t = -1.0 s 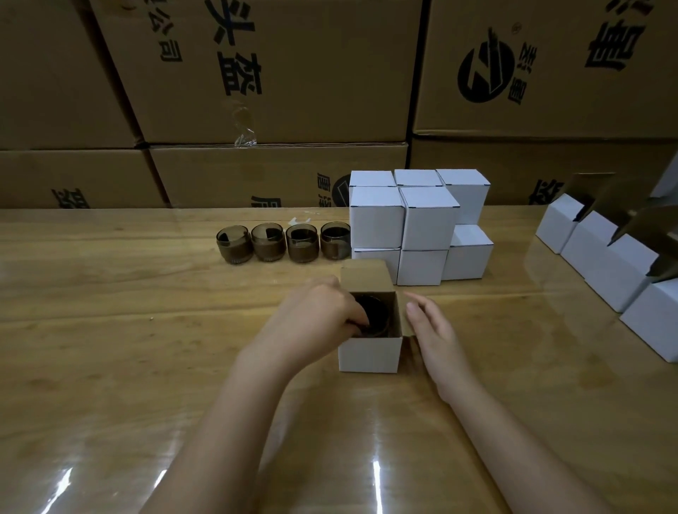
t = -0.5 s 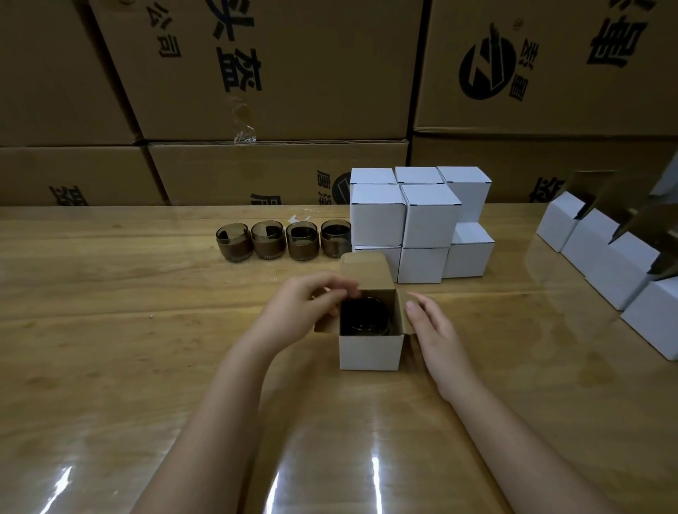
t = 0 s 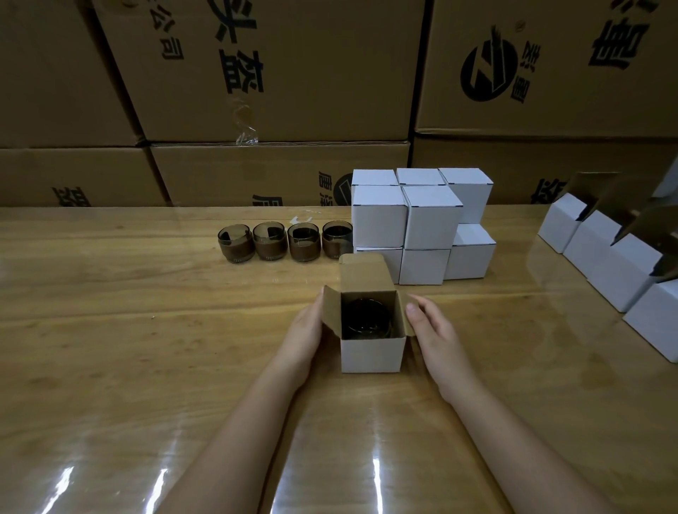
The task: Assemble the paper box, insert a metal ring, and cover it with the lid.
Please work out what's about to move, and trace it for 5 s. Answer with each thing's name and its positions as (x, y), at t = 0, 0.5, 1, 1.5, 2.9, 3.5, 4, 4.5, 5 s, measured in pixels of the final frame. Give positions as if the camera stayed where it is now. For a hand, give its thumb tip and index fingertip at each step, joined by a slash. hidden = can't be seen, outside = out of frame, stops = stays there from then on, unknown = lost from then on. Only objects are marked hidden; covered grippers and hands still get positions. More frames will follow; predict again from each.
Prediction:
left hand: (331, 285)/(354, 295) (353, 314)/(361, 303) (350, 309)/(360, 299) (352, 311)/(359, 300) (354, 308)/(359, 290) (343, 307)/(357, 310) (367, 356)/(364, 292) (365, 353)/(364, 296) (367, 360)/(367, 296)
right hand: (405, 305)/(400, 293) (405, 305)/(399, 292) (410, 320)/(404, 288) (395, 312)/(389, 290) (387, 308)/(388, 293) (397, 315)/(379, 313) (382, 347)/(377, 298) (379, 351)/(378, 304) (378, 354)/(378, 306)

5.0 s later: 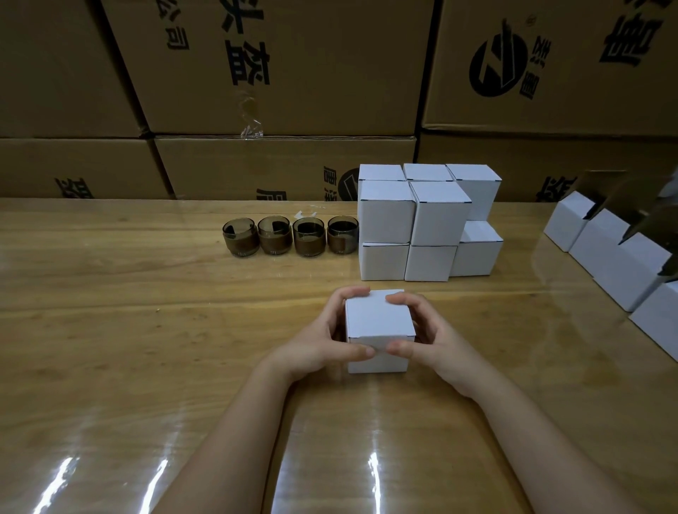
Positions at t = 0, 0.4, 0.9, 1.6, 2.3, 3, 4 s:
small white paper box: (378, 332) (377, 332) (379, 334) (378, 333) (378, 335) (381, 335) (495, 220)
left hand: (373, 355)/(374, 291) (380, 363)/(363, 271) (386, 363)/(348, 266) (384, 366)/(360, 277) (368, 325)/(366, 284) (356, 307)/(361, 283) (365, 318)/(373, 314)
right hand: (385, 349)/(386, 301) (381, 342)/(383, 308) (391, 325)/(389, 306) (391, 331)/(397, 325) (392, 326)/(381, 319) (385, 371)/(391, 298) (495, 243)/(497, 208)

